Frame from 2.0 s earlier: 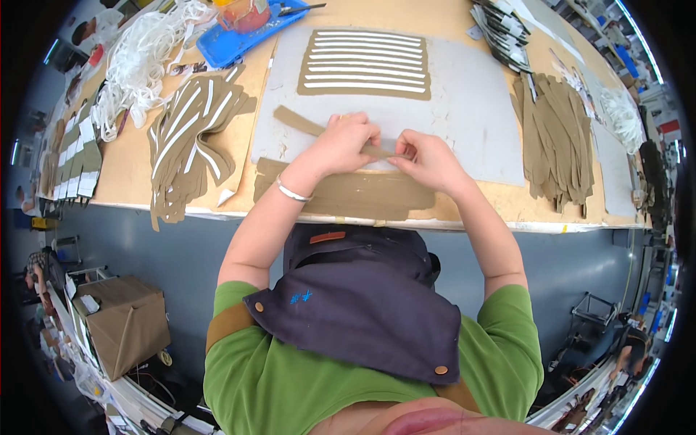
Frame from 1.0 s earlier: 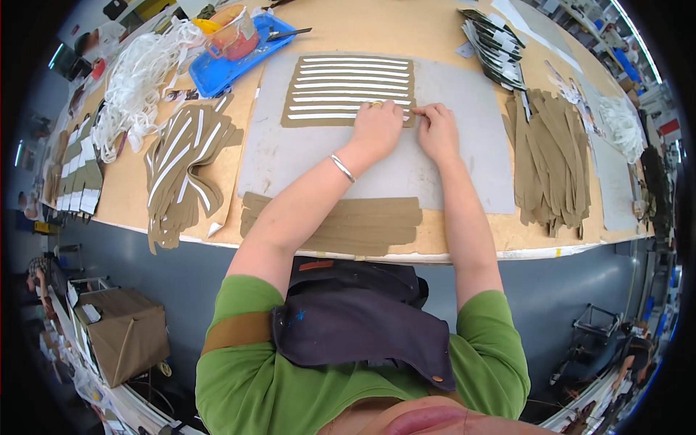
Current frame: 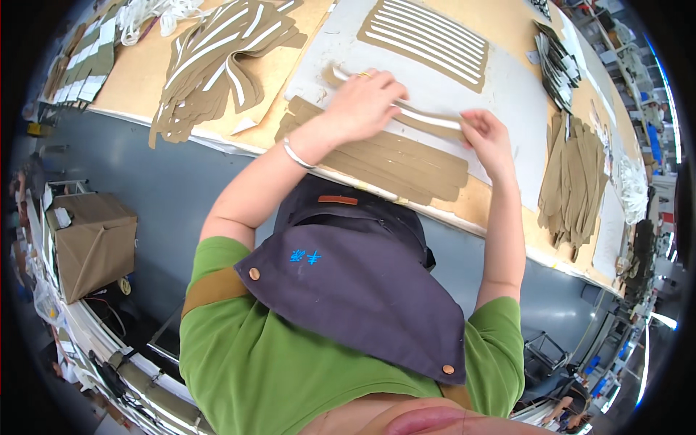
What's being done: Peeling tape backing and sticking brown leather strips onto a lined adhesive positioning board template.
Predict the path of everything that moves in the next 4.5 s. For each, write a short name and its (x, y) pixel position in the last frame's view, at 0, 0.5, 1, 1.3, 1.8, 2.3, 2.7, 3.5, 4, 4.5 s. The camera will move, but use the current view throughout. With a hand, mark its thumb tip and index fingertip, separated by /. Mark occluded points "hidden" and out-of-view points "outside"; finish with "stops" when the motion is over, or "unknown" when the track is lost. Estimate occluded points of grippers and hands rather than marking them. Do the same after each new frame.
brown leather strip with white tape: (400, 109) (388, 105) (386, 96) (385, 98) (402, 106) (390, 98) (389, 96) (369, 86) stops
left hand: (394, 111)/(401, 98) (373, 101)/(373, 89) (369, 85)/(376, 82) (348, 82)/(365, 79) (383, 117)/(386, 87) (395, 119)/(392, 82) (384, 109)/(374, 74) (415, 144)/(424, 114) (404, 128)/(413, 111) (404, 113)/(407, 110)
right hand: (461, 126)/(460, 117) (398, 101)/(400, 87) (392, 97)/(390, 90) (400, 104)/(390, 94) (421, 117)/(418, 109) (405, 101)/(405, 96) (434, 125)/(435, 120) (439, 127)/(434, 119) (454, 134)/(436, 118) (465, 132)/(454, 120)

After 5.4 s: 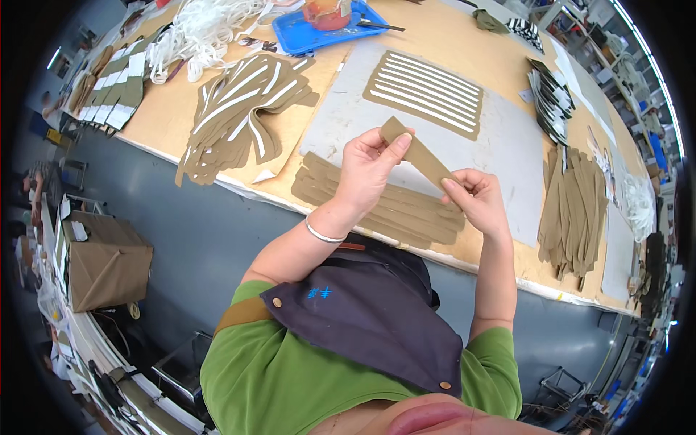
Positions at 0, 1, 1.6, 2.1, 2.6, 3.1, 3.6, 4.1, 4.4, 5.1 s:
brown leather strip with white tape: (422, 160) (398, 199) hidden hidden hidden hidden hidden hidden hidden hidden
brown leather strip with white tape: (423, 110) (423, 110) (416, 113) (275, 57) (412, 166) (390, 158) (391, 143) (392, 147) (398, 151) (401, 151)
left hand: (405, 138)/(412, 132) (407, 202)/(410, 190) (454, 125)/(454, 124) (251, 31)/(256, 32) (394, 165)/(398, 151) (377, 158)/(375, 144) (376, 136)/(382, 133) (365, 133)/(383, 133) (350, 118)/(365, 104) (367, 143)/(369, 119)
right hand: (444, 182)/(441, 186) (442, 209)/(441, 207) (481, 138)/(474, 128) (481, 135)/(480, 123) (469, 177)/(468, 173) (394, 153)/(396, 140) (395, 146)/(398, 141) (401, 150)/(397, 143) (403, 151)/(395, 142) (427, 168)/(428, 163)

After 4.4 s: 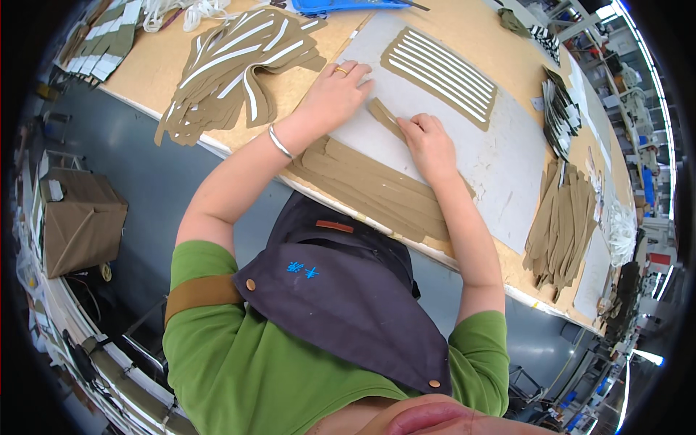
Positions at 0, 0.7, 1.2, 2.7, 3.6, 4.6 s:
brown leather strip with white tape: (402, 133) (406, 135) (399, 131) (386, 121) (390, 125) (385, 134)
left hand: (358, 90)/(376, 78) (371, 120)/(377, 94) (405, 163)/(413, 136) (421, 181)/(434, 153) (408, 165)/(412, 130) (415, 159)/(414, 151)
right hand: (407, 134)/(401, 124) (431, 156)/(432, 152) (428, 154)/(430, 150) (448, 170)/(445, 161) (448, 169)/(440, 155) (419, 167)/(425, 154)

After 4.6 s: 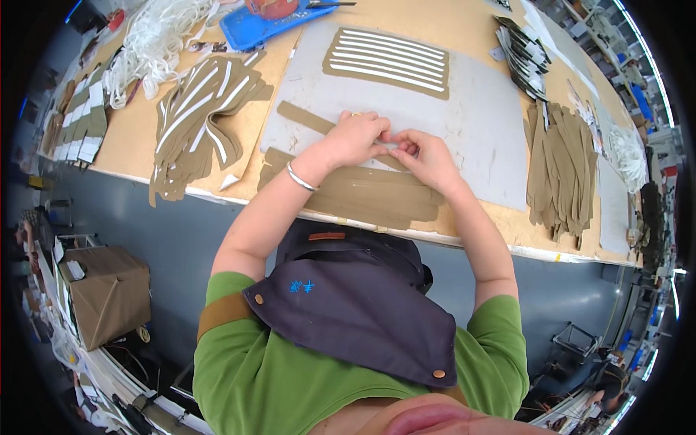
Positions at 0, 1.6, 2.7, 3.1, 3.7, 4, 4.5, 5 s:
brown leather strip with white tape: (386, 76) (314, 46) (370, 132) (354, 126) (356, 131) (361, 129) (379, 142) (353, 126)
left hand: (385, 150)/(382, 142) (278, 32)/(279, 37) (344, 131)/(345, 116) (343, 120)/(343, 115) (332, 125)/(343, 123) (326, 124)/(335, 106) (379, 163)/(373, 127) (378, 158)/(371, 123)
right hand: (391, 157)/(394, 142) (450, 98)/(442, 86) (394, 133)/(394, 115) (359, 127)/(363, 119) (368, 130)/(363, 124) (353, 123)/(350, 118) (403, 148)/(401, 142) (389, 140)/(388, 133)

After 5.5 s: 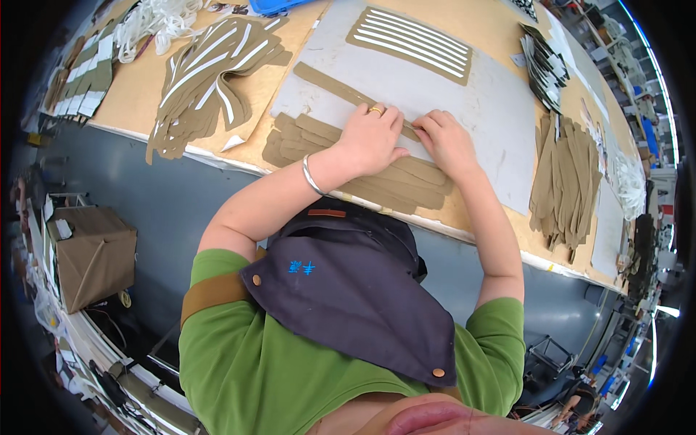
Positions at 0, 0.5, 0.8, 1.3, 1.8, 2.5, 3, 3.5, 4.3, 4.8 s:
brown leather strip with white tape: (409, 54) (409, 54) (409, 54) (409, 54) (409, 54) (409, 54) (409, 54) (403, 59) (345, 59) (395, 109)
left hand: (402, 151)/(398, 117) (407, 156)/(413, 125) (404, 156)/(414, 127) (404, 156)/(415, 128) (400, 152)/(406, 125) (402, 134)/(393, 123) (313, 105)/(309, 101) (438, 75)/(436, 72) (390, 77)/(393, 69) (358, 94)/(360, 77)
right hand: (418, 131)/(417, 125) (426, 138)/(423, 132) (427, 138)/(423, 132) (431, 143)/(424, 135) (440, 147)/(423, 137) (411, 131)/(415, 129) (460, 138)/(459, 136) (466, 88)/(464, 76) (426, 72)/(425, 65) (432, 115)/(432, 100)

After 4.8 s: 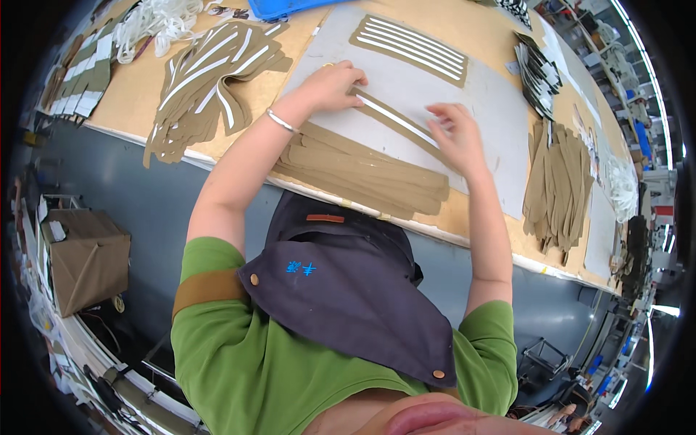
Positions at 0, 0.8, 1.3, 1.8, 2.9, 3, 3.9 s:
brown leather strip with white tape: (394, 117) (375, 110) (379, 113) (392, 122) (363, 104) stops
left hand: (358, 102)/(360, 86) (356, 97)/(366, 96) (337, 88)/(350, 76) (384, 145)/(388, 114) (400, 155)/(403, 122) (404, 159)/(410, 127) (382, 139)/(378, 106)
right hand: (430, 124)/(430, 109) (383, 111)/(382, 105) (383, 111)/(377, 103) (413, 136)/(413, 129) (422, 141)/(421, 135) (427, 145)/(425, 138) (440, 156)/(422, 142)

